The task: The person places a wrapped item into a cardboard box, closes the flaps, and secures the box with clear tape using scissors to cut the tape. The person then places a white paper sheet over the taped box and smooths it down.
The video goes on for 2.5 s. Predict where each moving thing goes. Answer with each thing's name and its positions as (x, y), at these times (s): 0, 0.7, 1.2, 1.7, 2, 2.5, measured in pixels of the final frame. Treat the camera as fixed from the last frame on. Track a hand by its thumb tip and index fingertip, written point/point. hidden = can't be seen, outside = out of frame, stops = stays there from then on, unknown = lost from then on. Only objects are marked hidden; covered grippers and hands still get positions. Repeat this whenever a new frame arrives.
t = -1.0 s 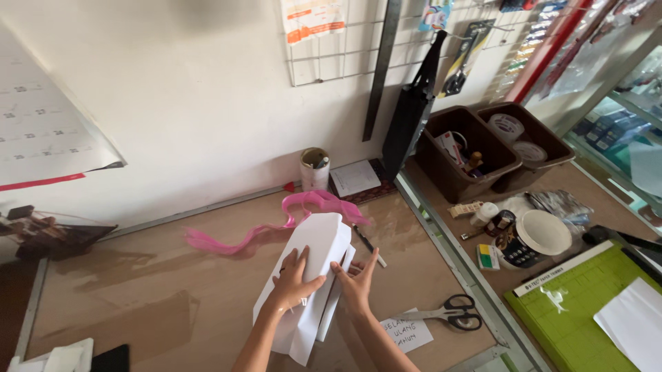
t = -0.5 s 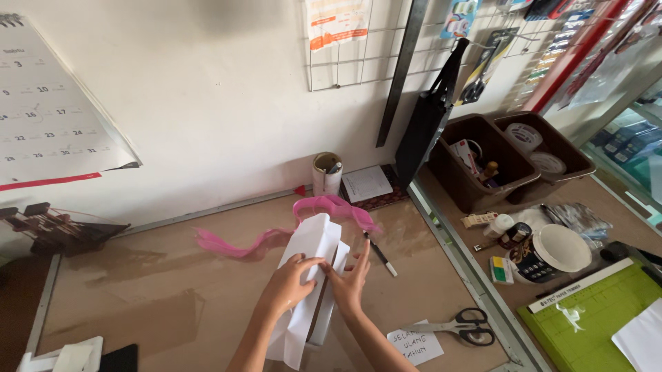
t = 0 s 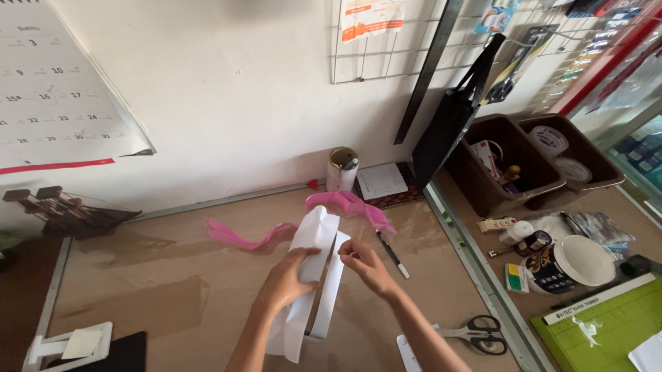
right hand: (344, 260)/(343, 257) (324, 274)/(329, 260) (322, 275)/(329, 260) (321, 274)/(334, 255) (322, 272)/(339, 246) (335, 243)/(346, 233)

